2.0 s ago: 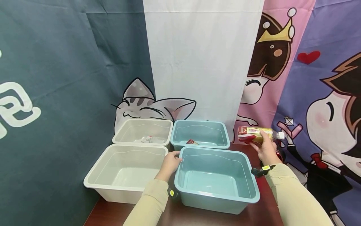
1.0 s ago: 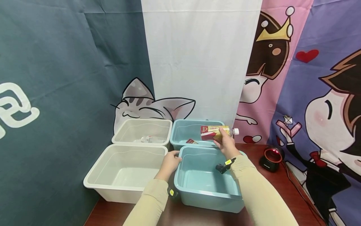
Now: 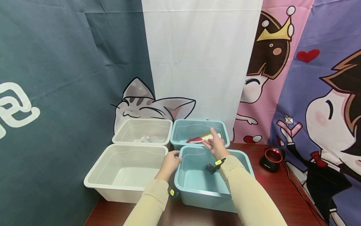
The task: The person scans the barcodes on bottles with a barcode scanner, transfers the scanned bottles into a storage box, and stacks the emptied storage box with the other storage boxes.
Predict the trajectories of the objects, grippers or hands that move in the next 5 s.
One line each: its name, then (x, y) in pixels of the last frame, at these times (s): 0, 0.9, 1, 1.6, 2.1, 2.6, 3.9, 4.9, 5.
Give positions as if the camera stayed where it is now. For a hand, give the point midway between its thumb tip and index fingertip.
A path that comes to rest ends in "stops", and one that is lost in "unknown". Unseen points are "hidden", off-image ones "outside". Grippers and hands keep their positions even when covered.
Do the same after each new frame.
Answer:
light blue plastic storage box: (214, 178) (214, 178) (214, 178) (214, 178) (214, 178) (214, 178) (215, 177) (217, 166) (217, 164)
right hand: (214, 133) (219, 135) (220, 135) (245, 139) (251, 161) (249, 168) (249, 166) (254, 148) (254, 146)

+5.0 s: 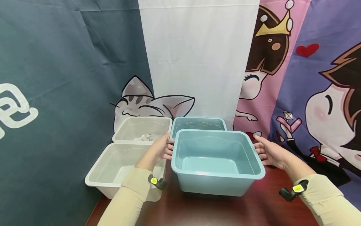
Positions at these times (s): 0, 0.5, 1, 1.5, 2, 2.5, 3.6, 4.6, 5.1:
light blue plastic storage box: (216, 161) (211, 152) (201, 145) (184, 143) (164, 142) (147, 142) (126, 146) (126, 158) (129, 163)
left hand: (171, 138) (164, 127) (154, 120) (137, 119) (121, 117) (105, 117) (81, 119) unknown
right hand: (253, 143) (249, 133) (241, 124) (224, 120) (207, 117) (191, 117) (169, 122) (164, 137) (165, 146)

